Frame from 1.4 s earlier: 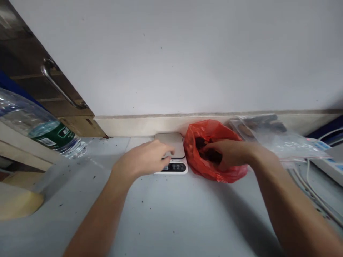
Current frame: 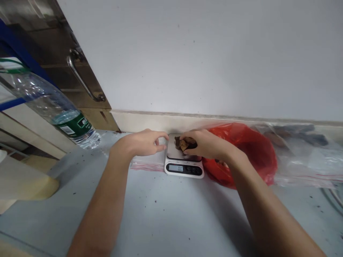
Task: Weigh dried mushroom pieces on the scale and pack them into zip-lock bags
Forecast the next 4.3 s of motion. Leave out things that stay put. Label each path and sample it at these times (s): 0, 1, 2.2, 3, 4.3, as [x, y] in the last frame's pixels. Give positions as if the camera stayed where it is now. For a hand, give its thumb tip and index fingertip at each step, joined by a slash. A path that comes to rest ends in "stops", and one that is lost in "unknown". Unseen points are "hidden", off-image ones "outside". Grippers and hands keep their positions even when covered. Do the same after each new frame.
clear zip-lock bag: [148, 161] [148, 161] [148, 161] [147, 157] [166, 143]
left hand: [164, 149]/[166, 141] [146, 151]/[152, 150] [147, 167]/[155, 156] [142, 159]/[152, 156] [176, 160]/[176, 129]

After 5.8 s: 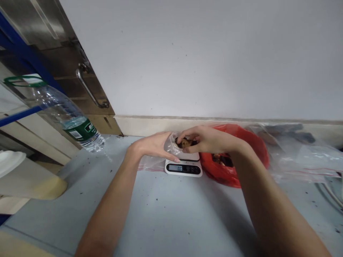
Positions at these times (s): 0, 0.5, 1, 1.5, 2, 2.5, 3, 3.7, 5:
handful of dried mushroom pieces: [185, 142] [172, 132] [163, 147] [184, 149] [188, 147] [181, 147] [184, 150] [291, 96] hidden
clear zip-lock bag: [173, 145] [165, 141] [167, 141] [184, 140] [186, 143] [183, 140] [187, 142] [308, 94] [292, 134]
left hand: [182, 162]/[180, 143] [179, 155]/[178, 140] [172, 135]/[179, 129] [173, 126]/[172, 125] [184, 128]/[183, 134] [173, 125]/[169, 131] [174, 125]/[171, 131] [232, 140]/[236, 142] [201, 144]/[201, 148]
right hand: [184, 151]/[176, 149] [170, 137]/[178, 135] [179, 136]/[183, 138] [194, 125]/[199, 120] [188, 129]/[186, 134] [201, 126]/[199, 130] [214, 127]/[216, 132] [332, 96]/[304, 85] [215, 154]/[218, 149]

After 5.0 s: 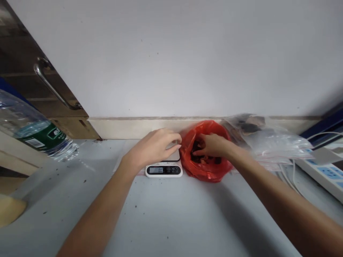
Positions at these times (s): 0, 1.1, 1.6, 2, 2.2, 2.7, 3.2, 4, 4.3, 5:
handful of dried mushroom pieces: hidden hidden [198, 150] [195, 135] [194, 127] [163, 143] [163, 149] [159, 150] stops
left hand: [177, 145]/[179, 149] [174, 146]/[176, 148] [147, 168]/[148, 159] [144, 156]/[140, 152] [141, 154]/[138, 150] [150, 160]/[146, 154] [154, 172]/[155, 141] [151, 168]/[154, 130] [148, 172]/[152, 135] [147, 167]/[153, 137]
right hand: [194, 154]/[197, 148] [193, 156]/[195, 157] [201, 154]/[199, 155] unknown

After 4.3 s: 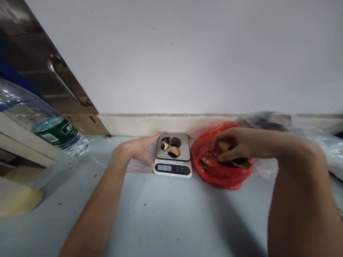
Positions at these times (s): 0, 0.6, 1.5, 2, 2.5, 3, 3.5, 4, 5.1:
handful of dried mushroom pieces: [171, 146] [171, 146] [171, 146] [171, 146] [171, 146] [171, 146] [171, 146] [171, 146] [178, 142]
clear zip-lock bag: [140, 164] [140, 164] [140, 164] [140, 164] [136, 161] [135, 150] [151, 141] [146, 144] [146, 147]
left hand: [157, 170]/[161, 132] [156, 165]/[162, 134] [160, 162]/[165, 138] [159, 158]/[162, 138] [134, 168]/[138, 165] [143, 140]/[140, 131] [168, 164]/[169, 116] [155, 161]/[153, 131] [154, 164]/[153, 137]

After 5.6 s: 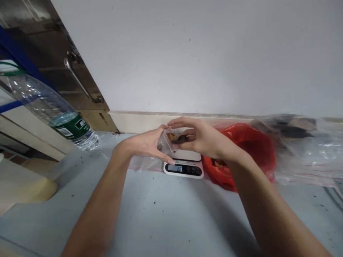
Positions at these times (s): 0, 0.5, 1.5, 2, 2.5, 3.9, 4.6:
handful of dried mushroom pieces: [176, 137] [148, 153] [145, 155] [138, 156] [121, 156] [181, 152] [184, 157]
clear zip-lock bag: [163, 145] [156, 139] [158, 140] [151, 141] [134, 141] [183, 139] [185, 146]
left hand: [178, 165]/[175, 133] [171, 152]/[163, 121] [170, 156]/[167, 129] [159, 153]/[157, 128] [140, 152]/[143, 128] [174, 126]/[172, 134] [179, 128]/[169, 145]
right hand: [176, 146]/[164, 131] [177, 132]/[175, 127] [177, 135]/[171, 132] [183, 145]/[174, 145] [157, 147]/[148, 146] [196, 129]/[202, 128] [186, 129]/[195, 138]

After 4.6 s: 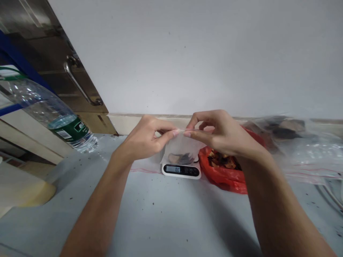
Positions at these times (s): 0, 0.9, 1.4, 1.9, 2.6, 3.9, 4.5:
handful of dried mushroom pieces: [181, 158] [193, 153] [287, 127] [287, 123] [287, 118] hidden hidden
clear zip-lock bag: [181, 147] [206, 143] [308, 130] [299, 133] stops
handful of dried mushroom pieces: hidden hidden hidden hidden [219, 155] [218, 134] [182, 151]
left hand: [176, 130]/[167, 146] [206, 127]/[213, 132] [240, 147]/[240, 153] [229, 153]/[225, 158] [206, 170]/[208, 176] [177, 151]/[178, 143] [163, 155]/[165, 148]
right hand: [183, 131]/[191, 139] [206, 150]/[197, 144] [322, 128]/[295, 109] [291, 126]/[275, 112] [229, 160]/[218, 153] [216, 141]/[206, 142] [183, 151]/[174, 152]

